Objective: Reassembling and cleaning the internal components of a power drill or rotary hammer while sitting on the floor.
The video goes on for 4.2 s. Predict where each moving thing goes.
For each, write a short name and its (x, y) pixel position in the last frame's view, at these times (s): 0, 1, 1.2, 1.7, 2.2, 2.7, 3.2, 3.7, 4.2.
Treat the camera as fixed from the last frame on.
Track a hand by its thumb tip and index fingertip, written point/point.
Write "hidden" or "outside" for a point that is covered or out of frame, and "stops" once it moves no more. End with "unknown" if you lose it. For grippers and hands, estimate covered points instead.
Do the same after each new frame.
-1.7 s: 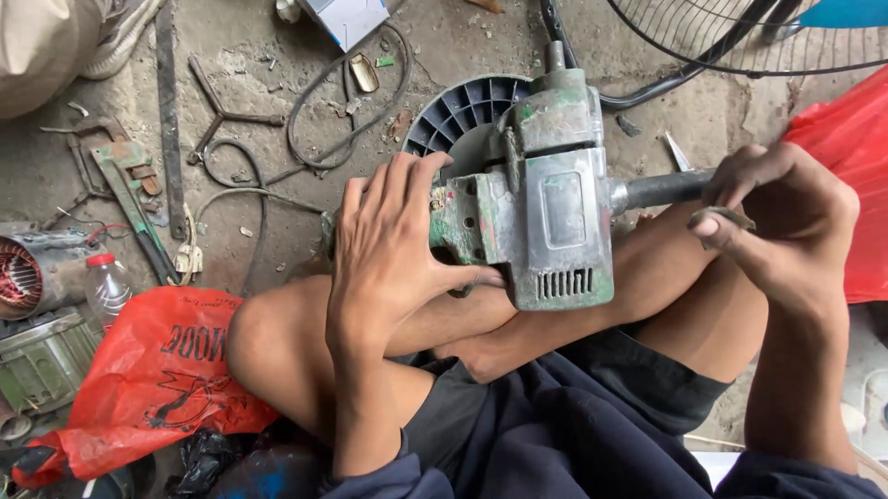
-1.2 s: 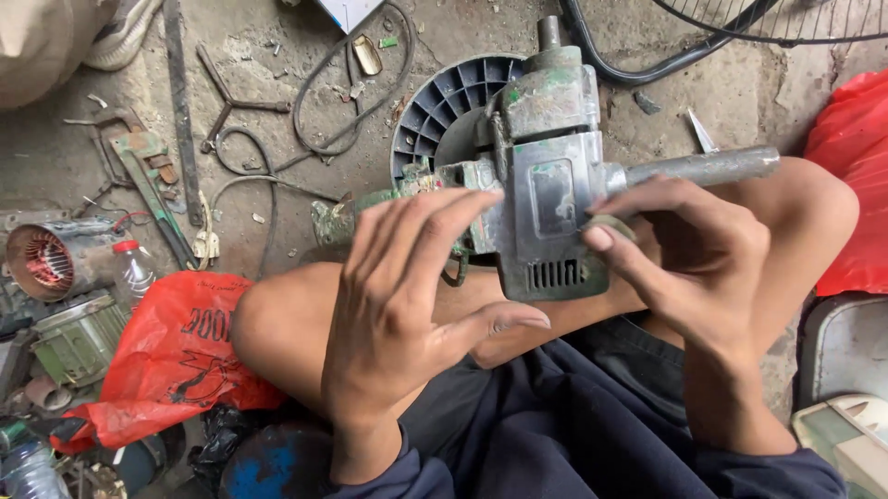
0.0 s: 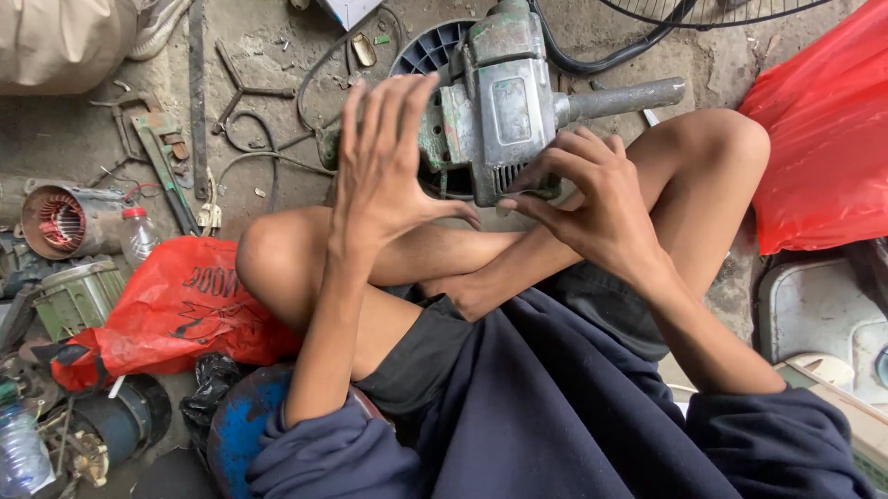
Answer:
small piece of sandpaper: (520, 195) hidden hidden (597, 102) (608, 160) (597, 181) (585, 204) (556, 177) hidden
left hand: (493, 225)/(430, 74) (475, 144)/(450, 82) (470, 145)/(450, 84) (516, 197)/(438, 76) (516, 196)/(442, 65) (516, 193)/(447, 62) (537, 93)/outside (538, 22)/outside (477, 39)/(407, 29)
right hand: (507, 208)/(529, 188) (491, 196)/(506, 182) (500, 187)/(502, 175) (579, 102)/(613, 94) (597, 170)/(603, 157) (592, 272)/(584, 252) (579, 204)/(582, 190) (540, 174)/(558, 165) (639, 88)/(668, 92)

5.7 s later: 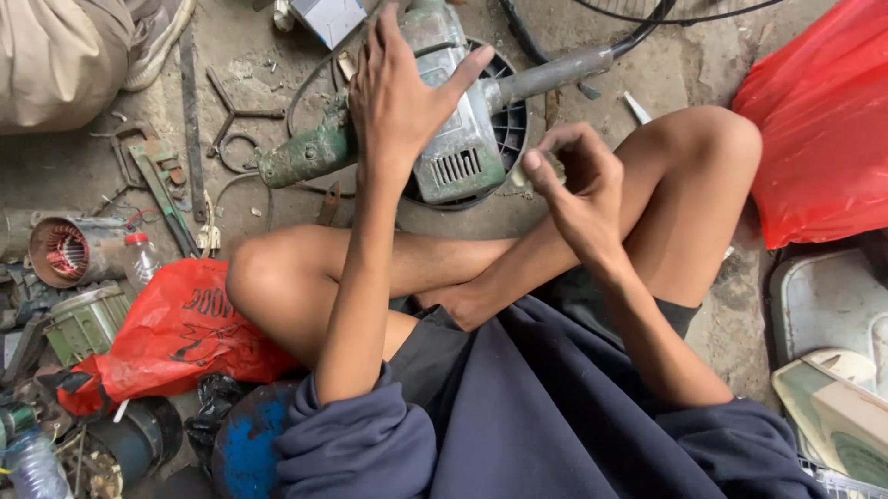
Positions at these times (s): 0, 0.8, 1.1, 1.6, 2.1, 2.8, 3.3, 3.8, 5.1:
small piece of sandpaper: (524, 172) (494, 179) (485, 185) (475, 158) (475, 161) (467, 141) (500, 170) (465, 123) (515, 171)
left hand: (485, 45)/outside (468, 27)/(397, 21) (468, 30)/(391, 6) (472, 39)/(407, 12) (468, 37)/(394, 10) (467, 36)/(393, 15) (466, 25)/outside (474, 36)/(402, 11) (464, 31)/(383, 9)
right hand: (526, 158)/(539, 150) (487, 169)/(516, 180) (480, 166)/(518, 183) (477, 152)/(516, 171) (473, 147)/(511, 163) (469, 138)/(506, 153) (493, 151)/(526, 169) (470, 116)/(504, 135) (520, 172)/(542, 151)

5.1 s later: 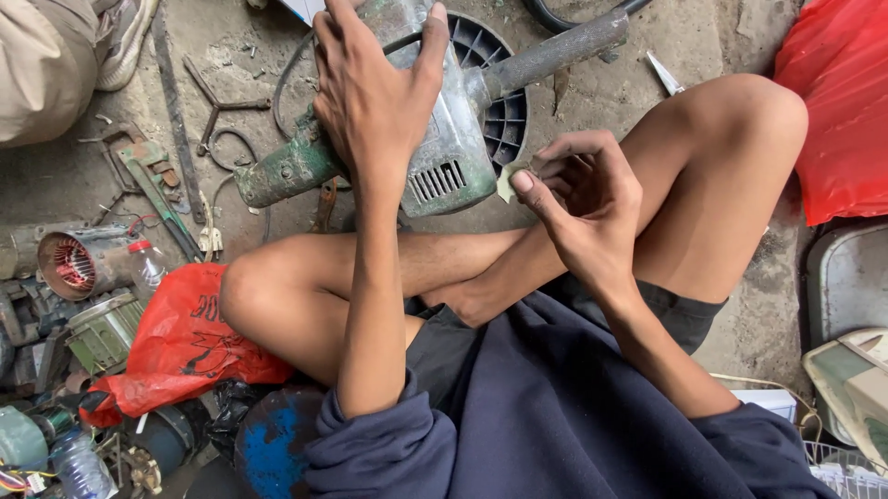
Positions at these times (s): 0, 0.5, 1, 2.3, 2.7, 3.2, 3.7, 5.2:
grey and green power drill: (437, 116) (443, 117) (445, 115) (442, 132) (452, 122) (451, 126) (433, 116) (460, 119)
small piece of sandpaper: (511, 182) hidden hidden hidden hidden hidden hidden (492, 179)
left hand: (443, 15)/outside (449, 11)/outside (454, 2)/outside (450, 17)/outside (450, 8)/outside (452, 2)/outside (453, 4)/outside (479, 11)/outside
right hand: (517, 183)/(541, 158) (457, 238)/(479, 154) (459, 227)/(470, 152) (472, 230)/(466, 155) (487, 222)/(479, 149) (476, 229)/(474, 154) (460, 214)/(454, 144) (494, 183)/(491, 162)

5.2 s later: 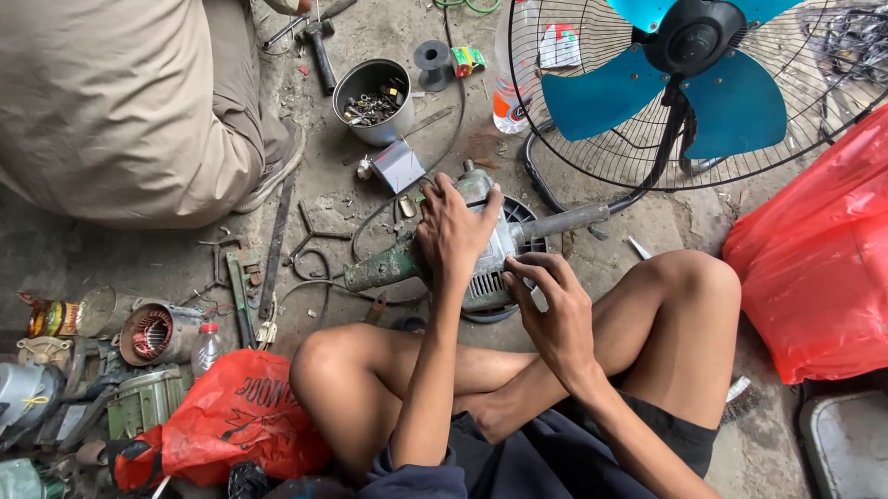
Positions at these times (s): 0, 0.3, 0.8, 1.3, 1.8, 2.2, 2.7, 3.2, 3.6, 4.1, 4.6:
small piece of sandpaper: (508, 270) (508, 270) (509, 272) (514, 269) (529, 283) (533, 272) (540, 280) (520, 284) (517, 294) (506, 282) (513, 296)
right hand: (509, 273)/(507, 259) (508, 276)/(505, 264) (505, 283)/(507, 268) (513, 277)/(513, 267) (508, 284)/(516, 259) (518, 270)/(519, 250) (529, 280)/(532, 264) (514, 287)/(532, 286) (509, 289)/(531, 294) (499, 282)/(522, 287) (499, 287)/(520, 292)

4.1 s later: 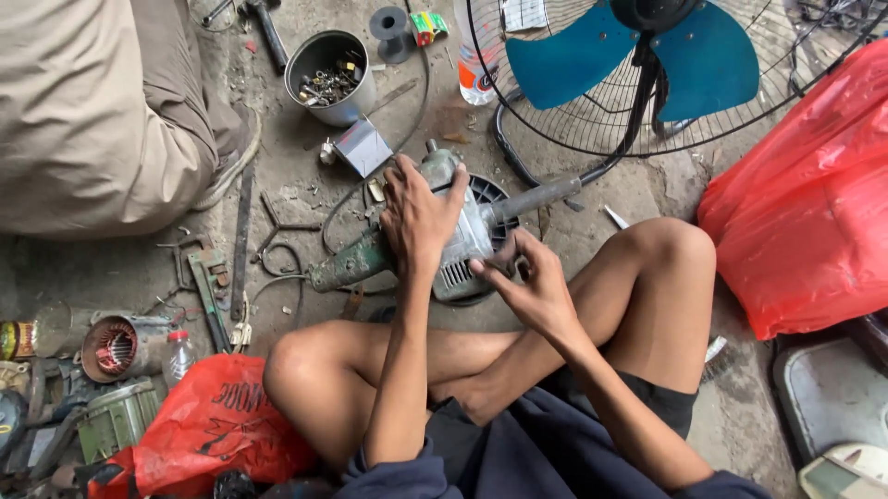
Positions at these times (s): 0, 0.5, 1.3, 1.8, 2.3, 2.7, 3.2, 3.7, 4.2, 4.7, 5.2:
small piece of sandpaper: (483, 268) (491, 281) (478, 253) (494, 282) (486, 250) (499, 250) (484, 264) (491, 274) (485, 260) (492, 269) (487, 257)
right hand: (476, 268)/(500, 271) (476, 273)/(498, 276) (470, 251)/(494, 257) (479, 274)/(506, 281) (476, 248)/(502, 258) (487, 252)/(512, 263) (471, 262)/(498, 266) (481, 273)/(506, 279) (473, 258)/(500, 267) (480, 265)/(506, 274) (473, 261)/(500, 269)

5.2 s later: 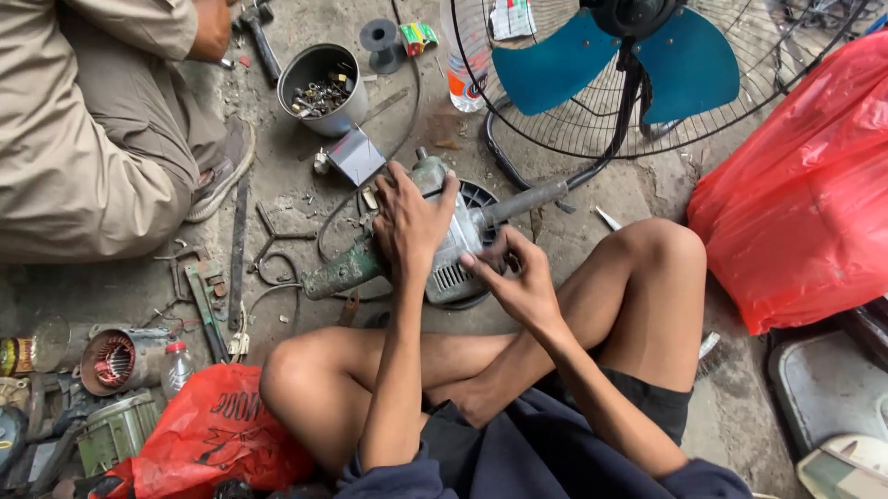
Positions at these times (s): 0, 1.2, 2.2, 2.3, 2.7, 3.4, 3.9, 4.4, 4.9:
small piece of sandpaper: (473, 261) (482, 280) (475, 268) (490, 284) (487, 282) (476, 264) stops
right hand: (460, 264)/(486, 272) (468, 279)/(493, 288) (466, 269)/(489, 275) (472, 281)/(495, 286) (475, 275)/(494, 280) (463, 257)/(488, 265) (466, 268)/(487, 276) (469, 265)/(485, 268) (470, 265)/(488, 267)

